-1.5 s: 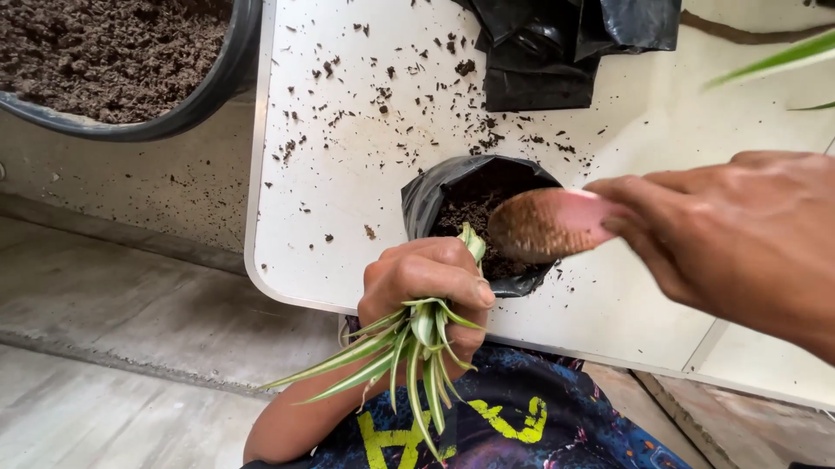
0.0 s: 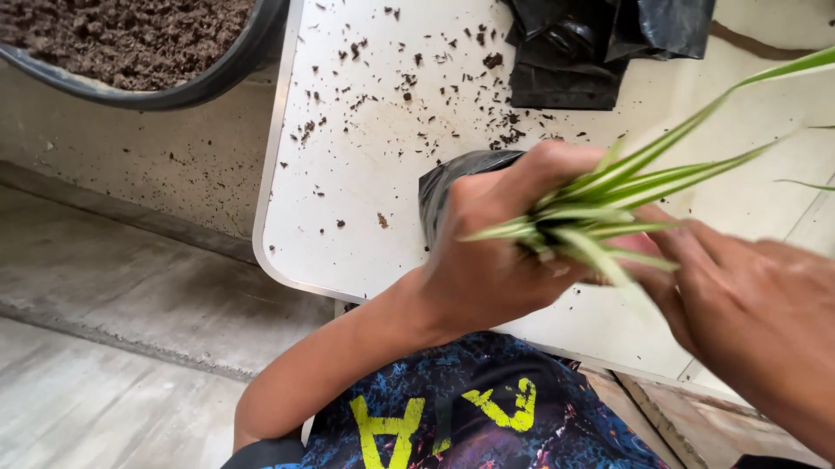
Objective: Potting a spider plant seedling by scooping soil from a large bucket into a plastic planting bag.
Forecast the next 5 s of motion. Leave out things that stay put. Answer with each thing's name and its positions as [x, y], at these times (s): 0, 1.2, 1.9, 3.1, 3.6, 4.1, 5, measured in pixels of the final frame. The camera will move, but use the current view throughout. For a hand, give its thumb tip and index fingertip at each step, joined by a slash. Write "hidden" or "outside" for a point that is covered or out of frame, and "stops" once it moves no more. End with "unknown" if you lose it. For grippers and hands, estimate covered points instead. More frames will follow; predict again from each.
pink plastic scoop: [635, 248] [596, 278] [626, 114] [545, 240] [545, 218] [541, 205] outside
spider plant seedling: [561, 221] [614, 214] [477, 291] stops
left hand: [622, 233]/[605, 179] [639, 210]/[629, 159] [490, 304]/[455, 184] unknown
right hand: [618, 280]/[629, 228] [607, 301]/[591, 277] [645, 157]/[626, 117] [580, 284]/[537, 224] [593, 255]/[529, 200] [564, 240]/[528, 204] outside

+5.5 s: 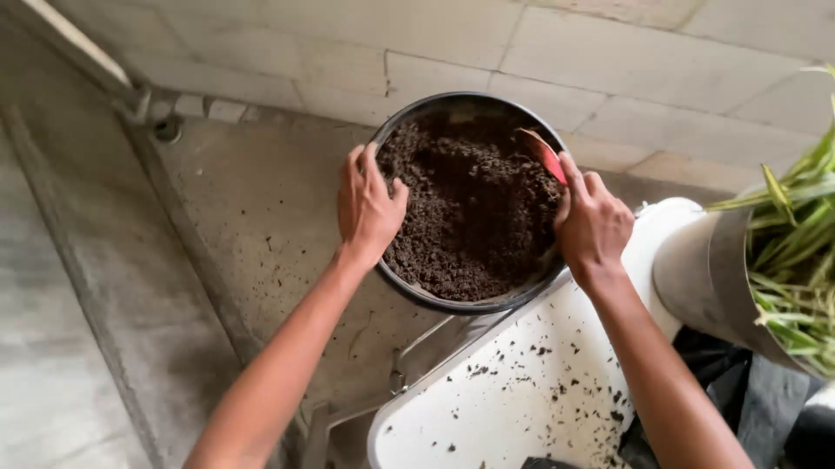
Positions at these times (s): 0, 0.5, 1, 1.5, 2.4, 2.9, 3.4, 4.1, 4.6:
pink plastic scoop: [551, 160] [547, 176] [452, 226] [480, 158] [487, 187] [529, 145] [468, 210] [475, 204] [515, 182]
right hand: [572, 188]/[564, 159] [580, 209]/[565, 163] [497, 237]/[477, 203] [501, 168]/[493, 158] [504, 190]/[503, 189] [553, 177]/[553, 142] [500, 222]/[495, 195] [495, 242]/[494, 213] [544, 212]/[534, 173]

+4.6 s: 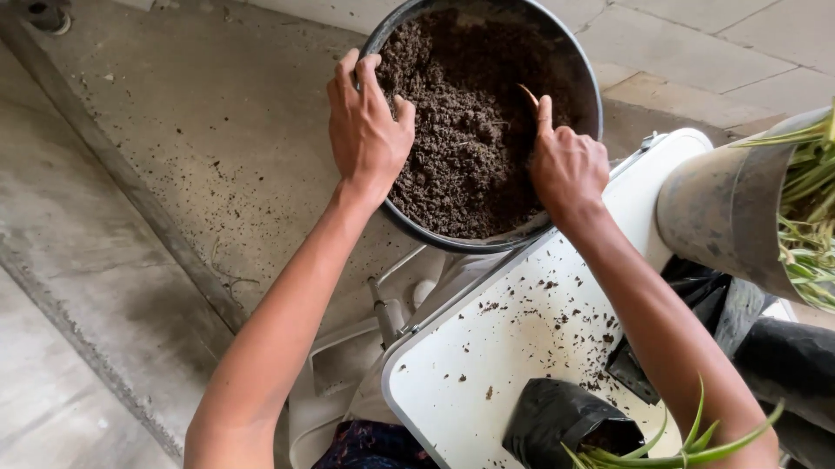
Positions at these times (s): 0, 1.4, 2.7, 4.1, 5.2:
pink plastic scoop: [532, 102] [555, 136] [535, 138] [560, 131] [516, 135]
left hand: [392, 94]/[374, 61] [390, 92]/[373, 56] [391, 94]/[365, 62] [389, 95]/[378, 72] [465, 128]/[450, 111]
right hand: [564, 137]/[554, 91] [567, 152]/[567, 118] [563, 163]/[554, 124] [578, 149]/[575, 114] [539, 164]/[524, 113]

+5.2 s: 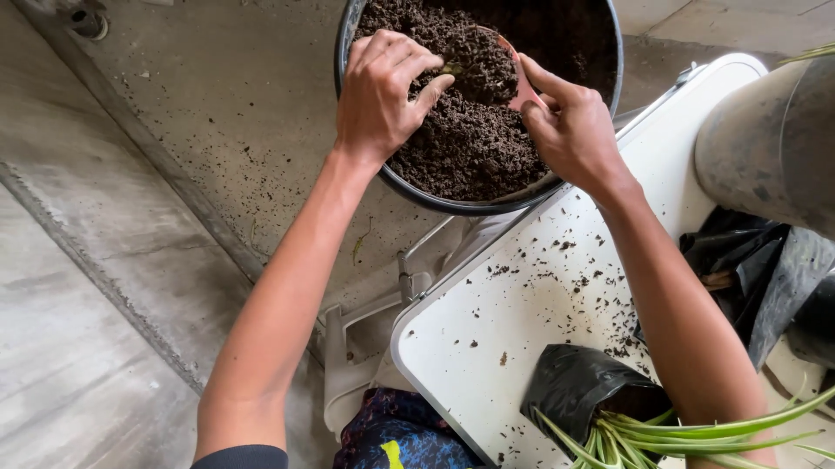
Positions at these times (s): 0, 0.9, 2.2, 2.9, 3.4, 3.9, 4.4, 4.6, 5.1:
pink plastic scoop: [511, 78] [511, 70] [511, 65] [519, 77] [548, 73] [559, 36] [495, 106] [492, 100] [517, 74]
left hand: [454, 76]/[438, 59] [374, 39]/[328, 9] [373, 47]/[355, 32] [373, 46]/[344, 19] [375, 46]/[331, 9] stops
right hand: [539, 108]/[520, 52] [547, 93]/[534, 48] [547, 87]/[532, 37] [535, 91]/[522, 66] [565, 87]/[557, 50] [583, 83]/[571, 23] [513, 116]/[504, 96] [511, 119]/[500, 105] [536, 81]/[523, 59]

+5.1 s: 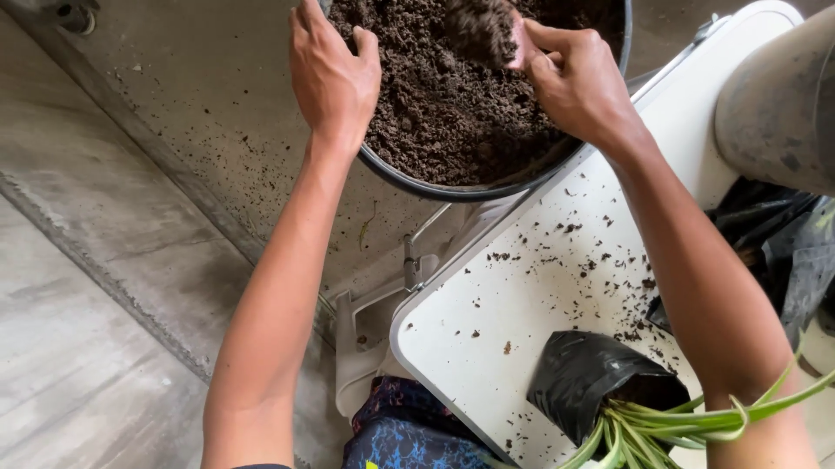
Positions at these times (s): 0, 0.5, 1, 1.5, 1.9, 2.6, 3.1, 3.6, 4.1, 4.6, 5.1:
pink plastic scoop: [509, 42] [600, 79] [726, 292] [764, 339] [703, 420] [727, 462] [656, 443] [644, 436] [661, 441] [649, 416] [655, 421]
spider plant seedling: [629, 425] [629, 425] [629, 441] outside outside outside outside outside outside outside outside
left hand: [350, 22]/outside [451, 209]/[431, 159] [588, 459]/[643, 394] [625, 426]/[634, 436] outside outside outside outside outside outside outside
right hand: [531, 49]/[516, 24] [620, 94]/[593, 85] [743, 317]/[731, 256] [776, 370]/[776, 310] [712, 456]/[721, 400] outside/[766, 467] outside/[691, 439] outside/[680, 433] outside/[692, 439] [680, 468]/[684, 418] outside/[693, 421]

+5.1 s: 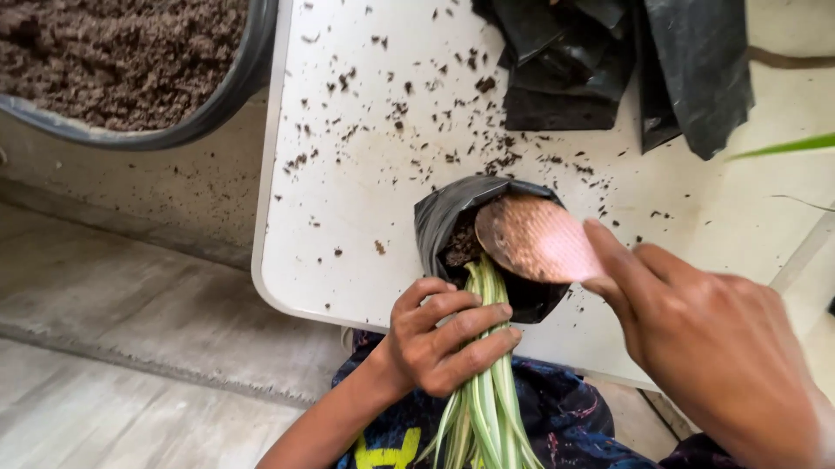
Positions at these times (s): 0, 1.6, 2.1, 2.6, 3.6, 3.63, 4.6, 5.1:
pink plastic scoop: [551, 244] [579, 216] [554, 244] [538, 236] [601, 216] [604, 221] [526, 269] [538, 227]
spider plant seedling: [488, 375] [461, 358] [469, 299] [449, 306] [477, 362] [489, 374] [524, 391] [515, 372]
left hand: [510, 329]/[516, 325] [515, 314]/[500, 311] [520, 266]/[509, 265] [514, 265]/[491, 283] [529, 318]/[513, 312] [538, 331]/[521, 325] [585, 456]/[576, 418] [576, 445]/[568, 412]
right hand: [601, 286]/[597, 220] [632, 221]/[603, 186] [611, 208]/[583, 224] [584, 213]/[564, 214] [638, 233]/[629, 183] [637, 252]/[622, 184] [608, 302]/[524, 255] [570, 280]/[532, 227]

